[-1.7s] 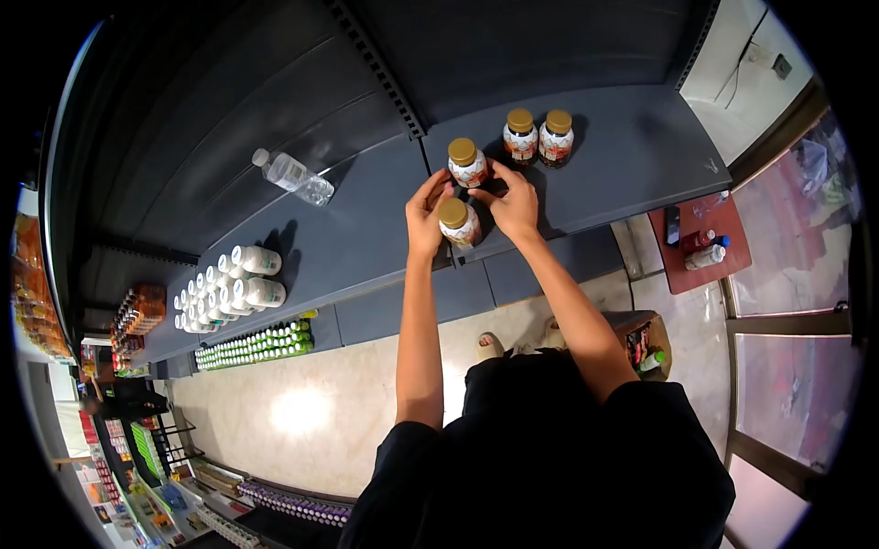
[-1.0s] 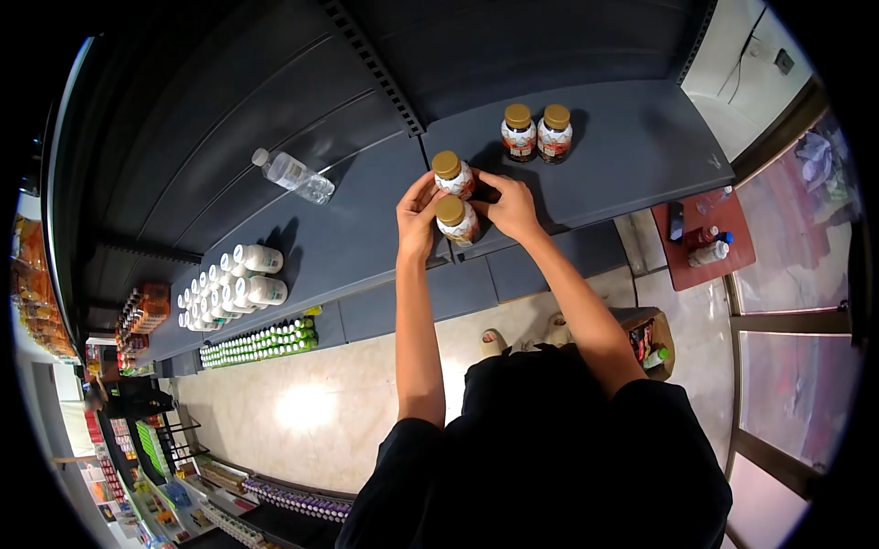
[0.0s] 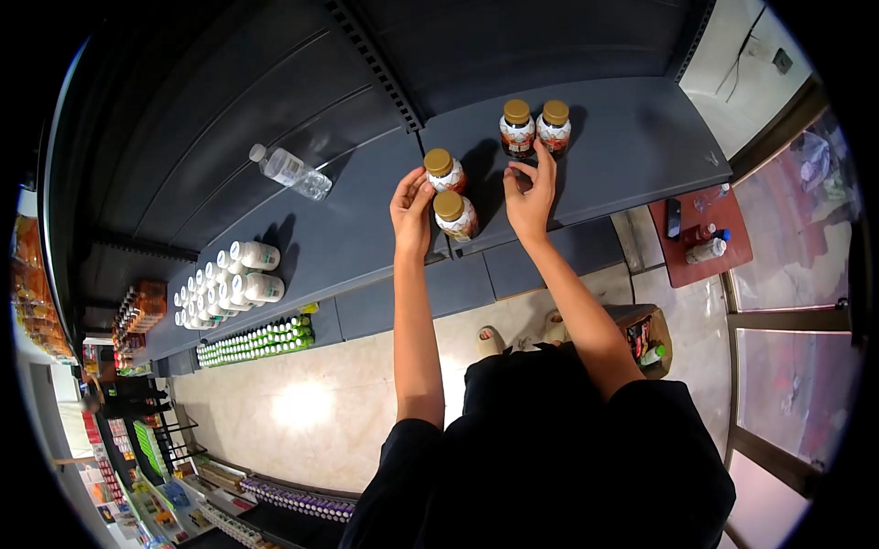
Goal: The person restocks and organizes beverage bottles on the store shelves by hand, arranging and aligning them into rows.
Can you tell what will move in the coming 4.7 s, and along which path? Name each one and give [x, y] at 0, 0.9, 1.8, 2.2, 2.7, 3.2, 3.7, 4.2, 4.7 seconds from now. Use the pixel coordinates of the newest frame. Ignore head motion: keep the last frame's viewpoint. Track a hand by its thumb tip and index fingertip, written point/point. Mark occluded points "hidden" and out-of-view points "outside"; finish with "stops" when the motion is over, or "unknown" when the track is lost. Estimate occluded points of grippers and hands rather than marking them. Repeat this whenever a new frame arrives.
gold-capped coffee bottle: [516, 128] [501, 129] [488, 134] [487, 138] [488, 155] [481, 164] stops
left hand: [428, 184]/[423, 168] [410, 180]/[418, 167] [410, 180]/[418, 169] [411, 180]/[418, 168] [421, 180]/[427, 168] [415, 178]/[424, 167] [413, 178]/[421, 166] [365, 225]/[371, 215] [574, 259]/[571, 248]
right hand: [509, 172]/[536, 139] [494, 172]/[524, 136] [485, 162]/[517, 131] [484, 162]/[511, 136] [486, 183]/[502, 150] [486, 191]/[498, 157] [488, 191]/[506, 148] [511, 170]/[539, 146] [578, 160]/[613, 137]

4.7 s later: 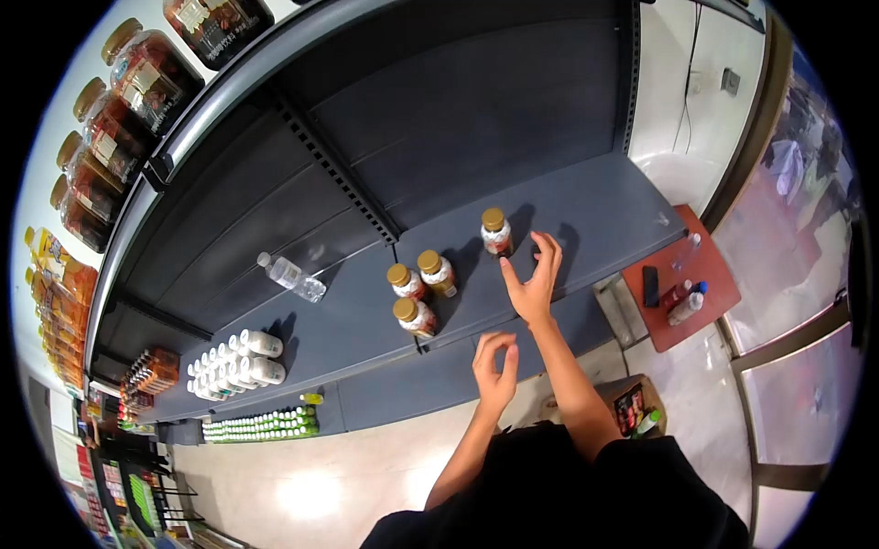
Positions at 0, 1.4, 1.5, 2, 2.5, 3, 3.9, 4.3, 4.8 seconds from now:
gold-capped coffee bottle: [497, 233] [483, 283] [473, 292] [452, 296] [450, 298] [447, 296] stops
left hand: [509, 344]/[506, 335] [508, 336]/[483, 305] [497, 347]/[473, 316] [457, 370]/[445, 350] [427, 392]/[423, 381] [409, 403]/[406, 394] [429, 331]/[397, 316] [419, 339]/[386, 325] [300, 330]/[265, 312]
right hand: [507, 260]/[534, 234] [482, 299]/[496, 272] [471, 310]/[484, 282] [445, 323]/[459, 291] [445, 326]/[456, 293] [443, 324]/[450, 299] [452, 324]/[457, 291] [458, 322]/[459, 287] [475, 231]/[461, 180]

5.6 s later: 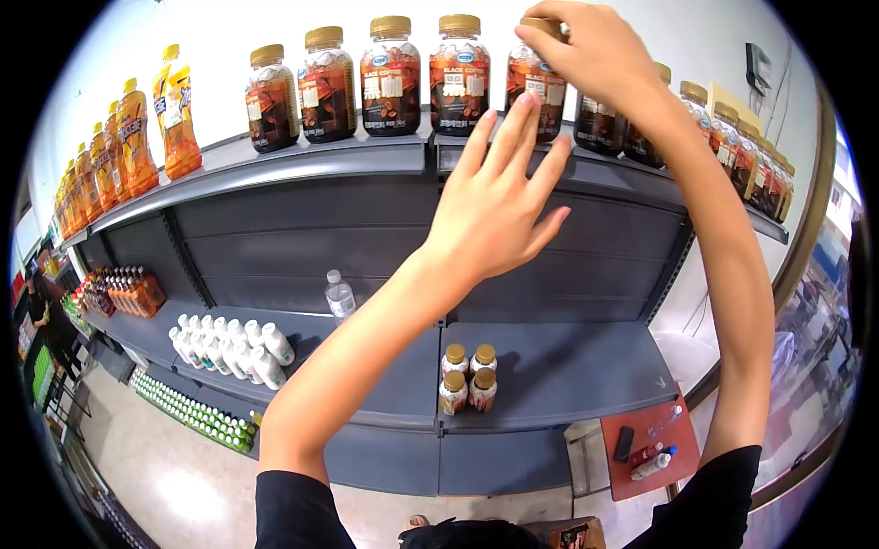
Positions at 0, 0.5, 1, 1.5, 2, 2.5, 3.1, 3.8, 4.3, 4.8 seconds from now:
gold-capped coffee bottle: [536, 82] [626, 204] [520, 467] [506, 463] [514, 459] [526, 383] [509, 365] stops
left hand: [561, 207]/[567, 140] [564, 323]/[577, 292] [523, 482]/[515, 446] [516, 475]/[497, 442] [519, 470]/[505, 443] [528, 433]/[524, 406] [528, 428]/[519, 400] [532, 431]/[520, 397] [524, 451]/[525, 430] [472, 277]/[479, 220]
right hand: [529, 32]/[541, 30] [663, 146]/[657, 106] [527, 453]/[534, 427] [514, 471]/[519, 442] [508, 473]/[516, 448] [516, 394]/[534, 374] [504, 375]/[517, 357] [527, 371]/[543, 350] [559, 378]/[569, 349] [571, 205]/[579, 156]

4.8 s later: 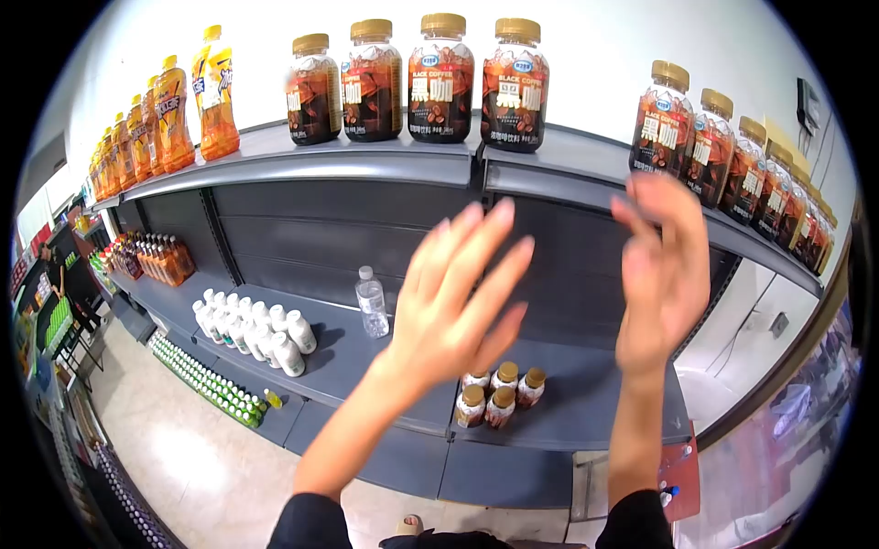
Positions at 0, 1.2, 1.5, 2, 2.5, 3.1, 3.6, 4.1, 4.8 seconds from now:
gold-capped coffee bottle: [514, 86] [614, 320] [505, 486] [520, 439] [531, 414] stops
left hand: [506, 305]/[522, 248] [547, 425]/[562, 409] [493, 520]/[493, 486] [494, 463]/[491, 447] [507, 473]/[509, 457] [482, 471]/[483, 465] [469, 471]/[472, 465] [443, 391]/[452, 369] [474, 211]/[453, 132]
right hand: [622, 249]/[637, 195] [608, 358]/[644, 287] [506, 496]/[521, 468] [509, 454]/[539, 431] [521, 426]/[546, 408] [519, 421]/[543, 404] [515, 428]/[552, 406] [585, 358]/[619, 329] [441, 100]/[481, 55]

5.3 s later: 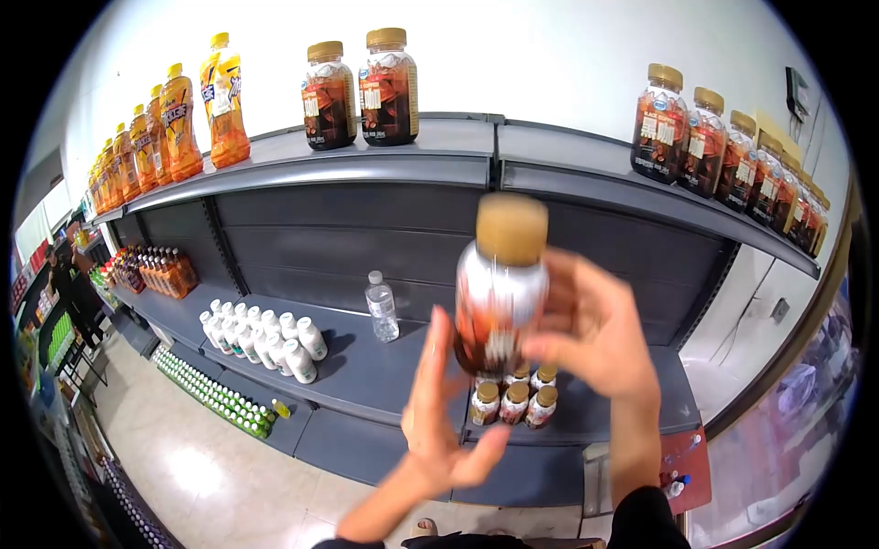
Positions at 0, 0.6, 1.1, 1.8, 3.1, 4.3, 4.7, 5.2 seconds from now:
gold-capped coffee bottle: [500, 288] [535, 433] [592, 420] [569, 377] stops
gold-capped coffee bottle: [389, 89] [389, 89] [389, 89] [389, 89] [389, 89] [403, 74] [618, 373] [648, 426]
left hand: [511, 418]/[448, 344] [520, 475]/[506, 434] [550, 478]/[557, 448] [575, 433]/[566, 406] [556, 469]/[565, 442] [429, 208]/[418, 165] [565, 419]/[568, 403] [598, 468]/[615, 450]
right hand: [519, 352]/[518, 253] [518, 466]/[532, 424] [577, 431]/[602, 415] [561, 392]/[579, 374] [623, 382]/[623, 371] [362, 101]/[417, 21] [614, 384]/[673, 342] [641, 430]/[681, 408]

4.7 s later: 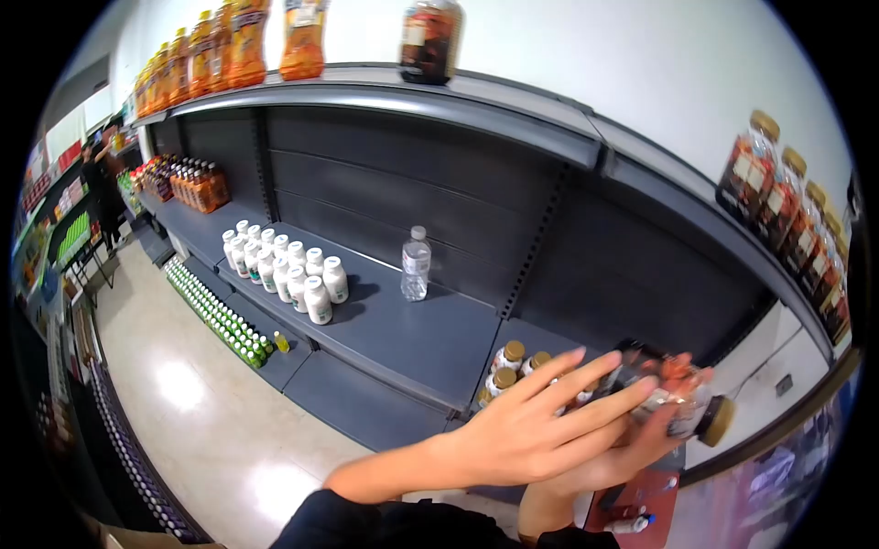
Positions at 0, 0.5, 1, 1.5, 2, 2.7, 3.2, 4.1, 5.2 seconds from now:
gold-capped coffee bottle: [584, 386] [584, 386] [584, 386] [584, 386] [584, 386] [584, 386] [584, 386] [577, 385] [577, 363]
gold-capped coffee bottle: [666, 395] [653, 457] [614, 424] [584, 414] [577, 411] stops
left hand: [605, 430]/[613, 414] [598, 484]/[620, 471] [573, 461]/[572, 448] [574, 445]/[568, 423] [570, 459]/[565, 427] [552, 468]/[547, 437] [537, 482]/[538, 463] [514, 489]/[519, 481] [417, 64]/[396, 27]
right hand: [662, 405]/[715, 380] [649, 458]/[688, 447] [607, 416]/[630, 415] [576, 412]/[597, 400] [569, 423]/[591, 404] [567, 426]/[588, 403] [573, 425]/[590, 402] [591, 392]/[587, 386] [561, 150]/[581, 87]

